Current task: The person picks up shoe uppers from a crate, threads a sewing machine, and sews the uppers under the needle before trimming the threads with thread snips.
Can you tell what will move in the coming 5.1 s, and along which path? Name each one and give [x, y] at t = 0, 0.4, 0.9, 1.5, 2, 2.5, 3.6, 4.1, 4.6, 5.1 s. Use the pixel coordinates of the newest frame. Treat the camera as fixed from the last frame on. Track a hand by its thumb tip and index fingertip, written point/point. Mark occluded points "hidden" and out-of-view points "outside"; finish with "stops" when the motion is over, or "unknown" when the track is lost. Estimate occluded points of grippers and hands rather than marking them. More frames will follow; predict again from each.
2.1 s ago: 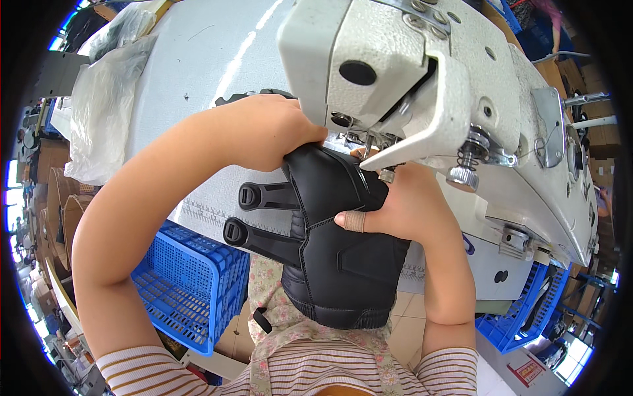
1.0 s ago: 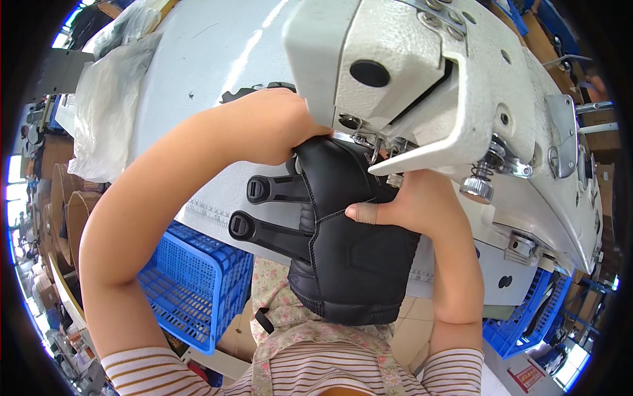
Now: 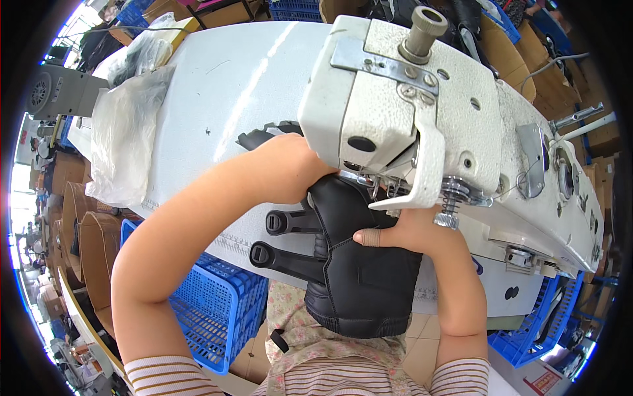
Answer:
black boot upper with straps: [359, 252] [359, 256] [358, 255] [359, 250] [363, 240] [335, 252] [319, 265] [311, 265] [306, 268] [303, 265]
purple thread snips: [478, 265] [478, 265] [478, 265] [478, 265] [478, 265] [478, 265] [466, 271] [415, 369] [414, 366] [413, 345]
left hand: [310, 183]/[334, 174] [309, 182]/[336, 175] [308, 178]/[336, 170] [308, 175]/[338, 168] [303, 178]/[336, 169] [282, 243]/[315, 226] [292, 344]/[320, 350] [299, 355]/[326, 371] [301, 356]/[326, 376] [291, 350]/[316, 369]
right hand: [355, 244]/[380, 194] [357, 242]/[367, 190] [360, 239]/[379, 189] [357, 238]/[378, 190] [360, 234]/[386, 184] [338, 300]/[355, 239] [461, 272]/[465, 261] [406, 355]/[407, 342] [401, 359]/[401, 347] [404, 340]/[405, 328]

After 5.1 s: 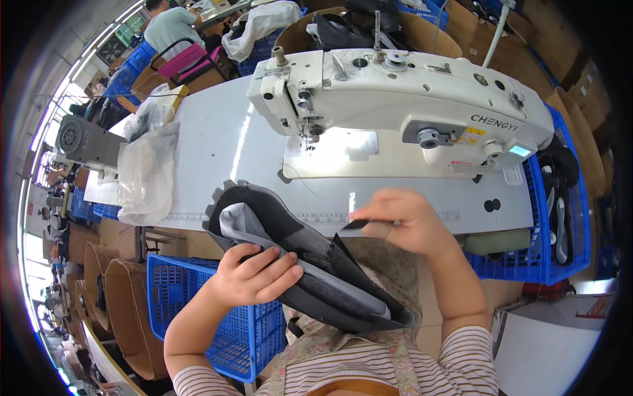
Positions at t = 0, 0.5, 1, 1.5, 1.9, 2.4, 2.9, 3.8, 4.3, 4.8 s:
black boot upper with straps: [312, 265] [170, 174] outside [379, 16] stops
purple thread snips: [366, 223] [429, 193] [434, 193] [426, 192] [441, 203] stops
black boot upper with straps: [564, 226] [564, 226] [564, 226] [564, 226] [564, 226] [559, 227] [605, 218] [383, 220] [295, 213] [296, 255]
left hand: [282, 267]/[297, 265] [153, 216]/[135, 194] outside [245, 40]/[250, 18] [304, 179]/[318, 165] [301, 228]/[307, 213] [308, 222]/[313, 210] [296, 270]/[338, 224] [248, 266]/[269, 230] [250, 291]/[266, 262]
right hand: [365, 232]/[355, 212] [422, 200]/[429, 185] [424, 198]/[430, 183] [418, 197]/[423, 182] [461, 213]/[465, 205] [561, 221]/[564, 214] [611, 241]/[611, 238] [467, 228]/[465, 201] [392, 270]/[385, 198] [353, 289]/[353, 246]

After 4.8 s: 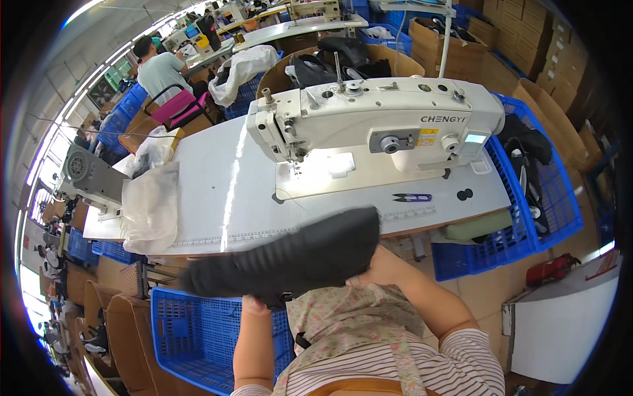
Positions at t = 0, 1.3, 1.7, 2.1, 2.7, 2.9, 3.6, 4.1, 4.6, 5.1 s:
black boot upper with straps: [292, 259] [315, 317] [312, 313] [309, 313] [317, 311] [313, 312] [282, 229] [275, 231] [280, 229] [287, 234]
left hand: [254, 292]/[266, 265] [285, 294]/[300, 283] [296, 347]/[287, 287] [299, 341]/[279, 298] [295, 339]/[286, 305] [289, 335]/[282, 303] [249, 211]/[254, 204] [254, 205]/[258, 202] [269, 200]/[255, 182] [292, 227]/[291, 192]
right hand: [346, 282]/[340, 246] [352, 279]/[349, 275] [344, 278]/[344, 274] [334, 275]/[333, 273] [293, 219]/[301, 198] [278, 243]/[277, 252] [323, 212]/[299, 186] [312, 228]/[294, 195] [320, 221]/[316, 204] [322, 215]/[316, 201]

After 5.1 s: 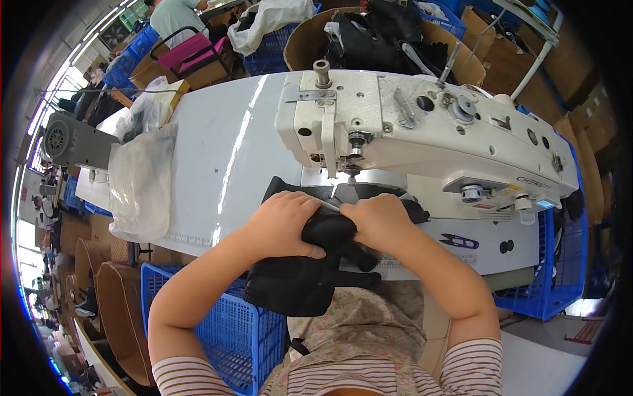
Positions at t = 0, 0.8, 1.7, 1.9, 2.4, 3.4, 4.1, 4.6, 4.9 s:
left hand: [317, 253]/[321, 204] [320, 248]/[320, 209] [313, 193]/[306, 178] [314, 192]/[305, 178] [313, 188]/[302, 179] [314, 179]/[305, 173] [314, 180]/[311, 171] [314, 177]/[309, 168] [312, 174]/[306, 162]
right hand: [355, 238]/[351, 220] [359, 231]/[349, 211] [360, 231]/[347, 214] [359, 226]/[347, 211] [358, 230]/[345, 210] [372, 213]/[346, 186] [368, 218]/[340, 189] [370, 215]/[351, 193] [372, 214]/[355, 190]

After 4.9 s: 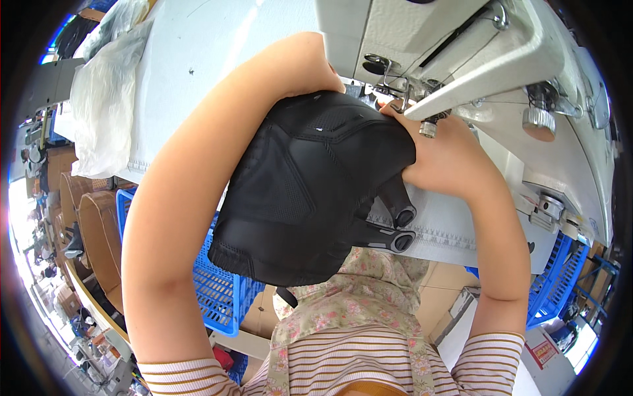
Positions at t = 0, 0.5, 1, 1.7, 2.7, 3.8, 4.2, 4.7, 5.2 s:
black boot upper with straps: [309, 188] [310, 188] [311, 187] [313, 185] [313, 184] [320, 195] stops
left hand: [335, 85]/[327, 67] [340, 91]/[335, 65] [337, 92]/[339, 61] [340, 89]/[343, 61] [371, 70]/[376, 30] [337, 188]/[346, 107] [347, 183]/[350, 125] [353, 178]/[344, 130] [358, 173]/[344, 127]
right hand: [413, 164]/[395, 123] [413, 161]/[418, 147] [410, 167]/[398, 130] [410, 164]/[409, 146] [406, 164]/[403, 137] [411, 173]/[422, 162] [417, 174]/[412, 141] [411, 160]/[400, 149] [417, 158]/[413, 150]

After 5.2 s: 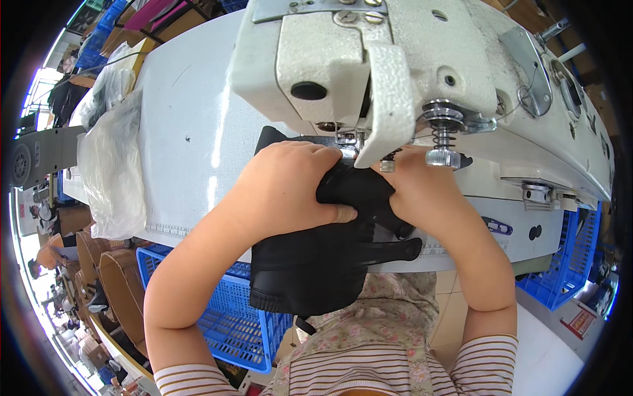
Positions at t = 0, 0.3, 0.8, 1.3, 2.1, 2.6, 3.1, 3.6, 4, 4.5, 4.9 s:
purple thread snips: [497, 227] [497, 227] [497, 227] [497, 227] [497, 227] [497, 227] [497, 227] [497, 227] [492, 221] [509, 226] [451, 365]
black boot upper with straps: [319, 236] [322, 234] [329, 226] [329, 223] [330, 224] [328, 249] [324, 270] [347, 324] [320, 353] [312, 367] [283, 369]
left hand: [344, 210]/[324, 172] [342, 210]/[334, 165] [349, 203]/[339, 163] [349, 194]/[326, 161] [349, 195]/[327, 159] [340, 247]/[331, 178] [281, 262]/[238, 220] [308, 371]/[305, 356] [296, 390]/[289, 377] outside/[270, 393] outside/[270, 389]
right hand: [397, 183]/[391, 177] [400, 181]/[393, 174] [394, 163]/[388, 154] [393, 159]/[384, 148] [396, 158]/[382, 144] [384, 207]/[363, 185] [373, 264]/[351, 244] [410, 308]/[410, 307] [490, 228]/[497, 215] [500, 229]/[504, 220] [436, 361]/[431, 340]

